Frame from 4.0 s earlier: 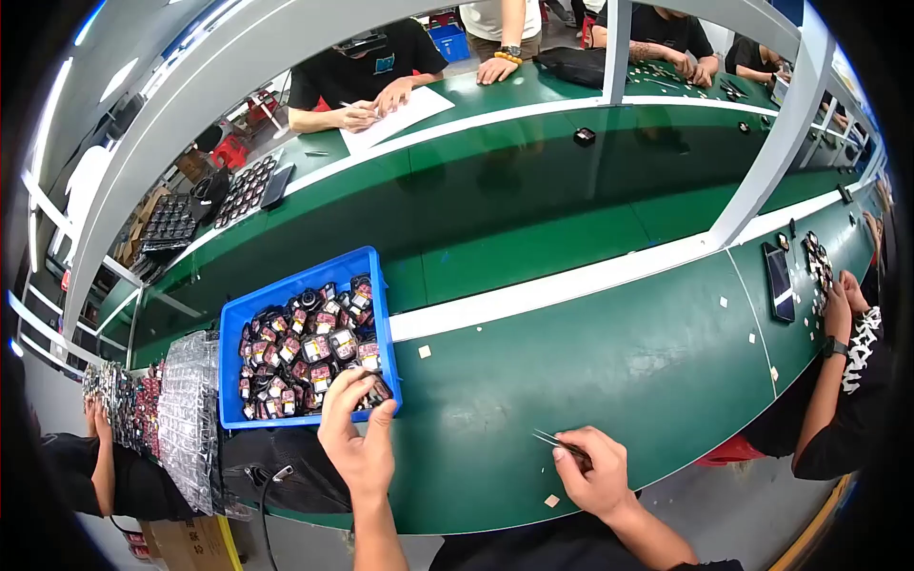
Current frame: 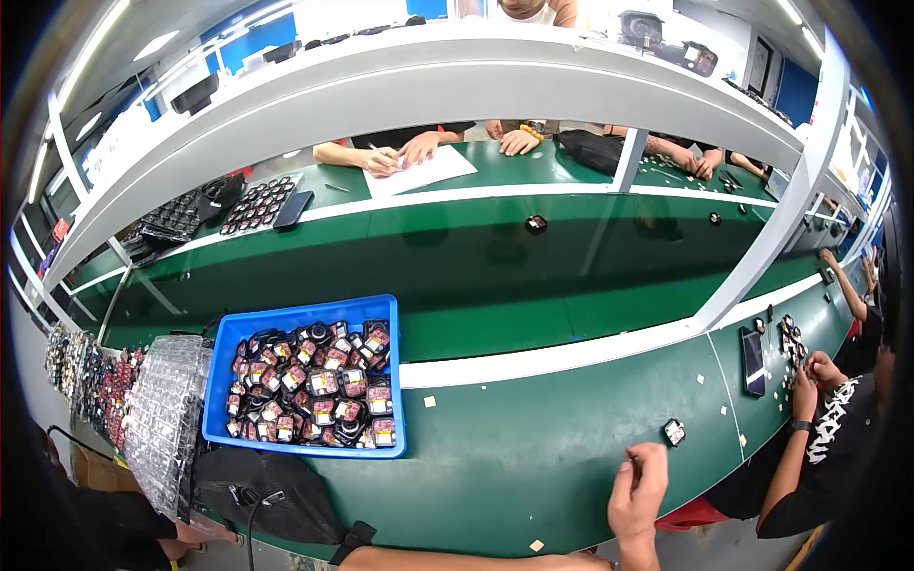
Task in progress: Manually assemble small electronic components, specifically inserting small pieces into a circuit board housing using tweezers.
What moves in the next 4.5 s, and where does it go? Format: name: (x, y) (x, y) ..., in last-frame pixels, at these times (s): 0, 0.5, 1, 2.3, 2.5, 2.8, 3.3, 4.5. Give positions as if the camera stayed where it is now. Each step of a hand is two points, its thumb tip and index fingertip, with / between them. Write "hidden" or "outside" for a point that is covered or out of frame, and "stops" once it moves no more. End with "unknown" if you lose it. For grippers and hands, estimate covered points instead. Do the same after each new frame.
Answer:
metal tweezers: hidden hidden (561, 503) (548, 501) (539, 500) (528, 496) (530, 493) hidden
black circuit board housing: (673, 431) (648, 448) (547, 505) (522, 503) (516, 498) (518, 494) (522, 496) (526, 496)
right hand: (622, 466)/(625, 456) (633, 459)/(660, 443) (536, 528)/(550, 488) (530, 516)/(549, 489) (535, 504)/(541, 489) stops

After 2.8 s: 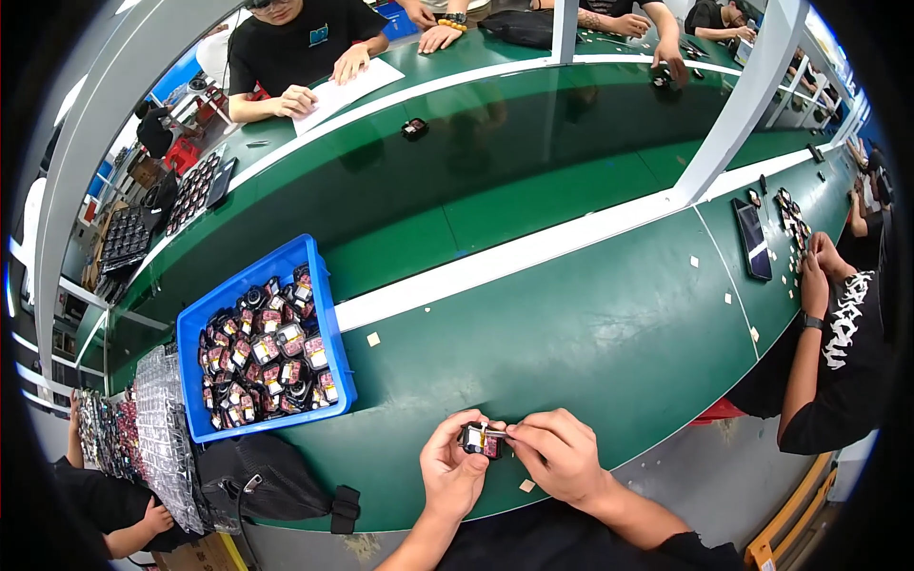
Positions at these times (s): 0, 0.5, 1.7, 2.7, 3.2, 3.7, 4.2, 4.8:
metal tweezers: (504, 434) (506, 429) hidden (504, 428) (506, 430) (506, 428) (562, 403) (656, 386)
black circuit board housing: (481, 440) (487, 441) (490, 442) (488, 440) (490, 442) (491, 440) (462, 443) (298, 366)
black circuit board housing: hidden hidden (707, 336) (707, 336) (707, 336) (707, 336) (707, 336) (667, 359)
left hand: (482, 461)/(475, 413) (490, 462)/(481, 416) (492, 463)/(484, 416) (494, 460)/(483, 411) (494, 462)/(483, 413) (492, 460)/(485, 413) (461, 466)/(441, 414) (322, 391)/(293, 371)

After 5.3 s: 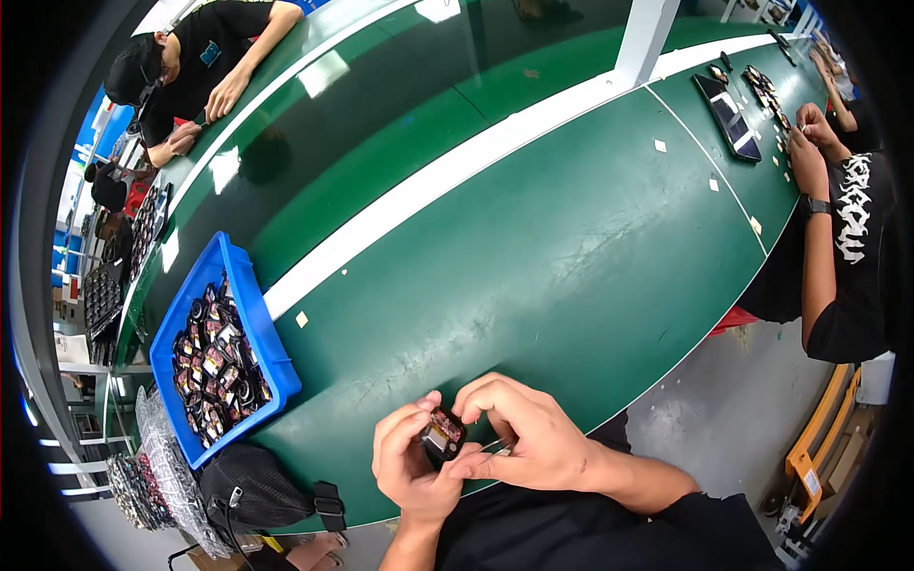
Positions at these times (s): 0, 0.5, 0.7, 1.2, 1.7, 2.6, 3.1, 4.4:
metal tweezers: (500, 454) (457, 429) (457, 429) (458, 430) (462, 436) (461, 430) stops
black circuit board housing: (441, 435) (412, 437) stops
left hand: (481, 444)/(426, 409) (424, 476)/(396, 414) (446, 478)/(408, 416) (451, 482)/(412, 421) (451, 481)/(414, 416) (449, 477)/(413, 414) (450, 478)/(415, 414) (453, 469)/(418, 408)
right hand: (455, 460)/(472, 416) (472, 435)/(465, 418) (485, 432)/(472, 420) (481, 433)/(471, 421) (477, 439)/(473, 424) (478, 435)/(473, 419) (478, 436)/(472, 421) (489, 434)/(469, 419)

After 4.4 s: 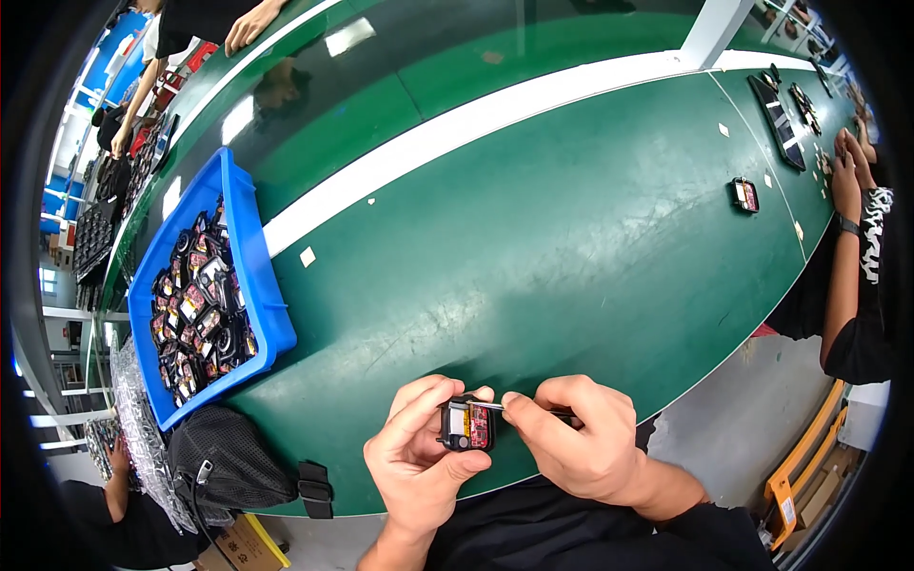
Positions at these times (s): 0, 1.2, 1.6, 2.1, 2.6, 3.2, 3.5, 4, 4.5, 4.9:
metal tweezers: (496, 407) (748, 258) (617, 411) (555, 438) (512, 420) (510, 418) (511, 417) (512, 416) (508, 413) (515, 419)
black circuit board housing: (744, 196) (756, 226) (571, 406) (497, 445) (472, 439) (481, 436) (480, 437) (482, 437) (482, 434) (408, 428)
left hand: (491, 463)/(449, 380) (235, 337)/(190, 318) (501, 477)/(450, 377) (510, 482)/(474, 393) (476, 491)/(456, 392) (501, 489)/(469, 395) (499, 487)/(469, 393) (497, 484)/(470, 388) (496, 477)/(467, 388) (412, 479)/(373, 388)
right hand: (530, 420)/(513, 399) (731, 246)/(746, 241) (545, 432)/(599, 388) (507, 485)/(539, 419) (520, 423)/(514, 398) (527, 422)/(528, 411) (524, 425)/(525, 409) (524, 422)/(528, 407) (529, 416)/(525, 408) (526, 422)/(531, 415)

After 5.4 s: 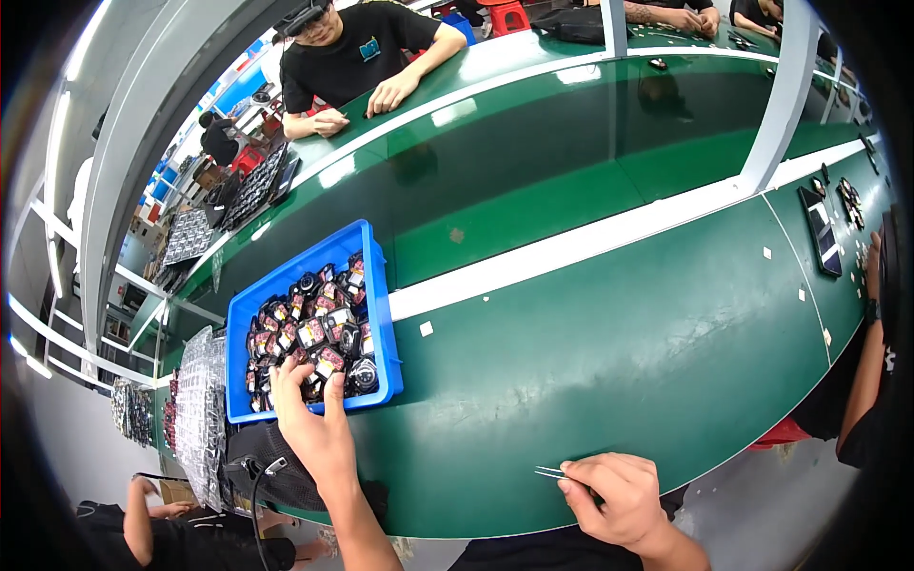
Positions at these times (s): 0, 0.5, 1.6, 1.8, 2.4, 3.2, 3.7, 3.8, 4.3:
metal tweezers: (560, 475) (601, 460) hidden hidden hidden (768, 366) (594, 511) (597, 506) (564, 468)
black circuit board housing: hidden hidden hidden hidden (788, 319) (767, 340) (567, 470) (565, 471) (546, 461)
left hand: (335, 380)/(309, 369) (564, 475)/(552, 444) (549, 486)/(549, 474) (539, 482)/(541, 472) (528, 479)/(531, 467) (542, 486)/(547, 458) (560, 504)/(534, 444) (556, 509)/(534, 447) (534, 501)/(521, 439)
right hand: (566, 476)/(571, 471) (597, 466)/(602, 451) (553, 493)/(560, 468) (549, 492)/(558, 461) (550, 490)/(559, 475) (760, 362)/(771, 353) (565, 495)/(588, 473) (562, 499)/(581, 470) (572, 475)/(580, 459)

